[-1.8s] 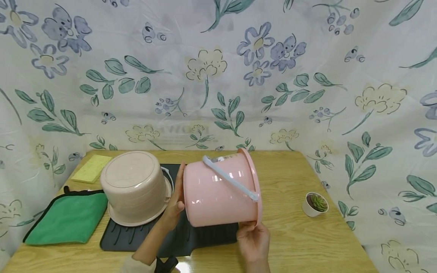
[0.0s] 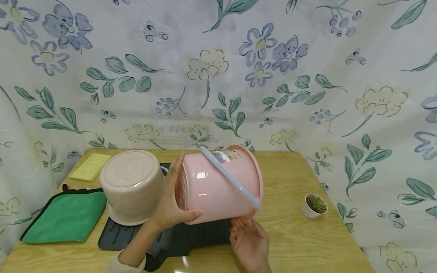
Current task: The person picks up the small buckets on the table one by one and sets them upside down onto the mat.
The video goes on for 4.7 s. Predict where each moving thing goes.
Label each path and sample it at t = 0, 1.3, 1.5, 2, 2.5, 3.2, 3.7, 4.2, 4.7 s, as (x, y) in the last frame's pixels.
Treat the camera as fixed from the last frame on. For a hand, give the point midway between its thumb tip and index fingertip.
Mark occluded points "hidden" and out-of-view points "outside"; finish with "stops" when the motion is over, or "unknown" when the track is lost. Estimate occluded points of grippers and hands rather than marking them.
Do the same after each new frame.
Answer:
pink plastic bucket: (220, 186) (203, 177) (202, 178) (202, 180) (201, 183) (205, 183) (204, 181) (203, 180) hidden
left hand: (189, 181) (189, 180) (189, 181) (191, 184) (193, 185) (204, 178) (207, 172) (210, 167) unknown
right hand: (242, 216) (228, 213) (228, 215) (228, 217) stops

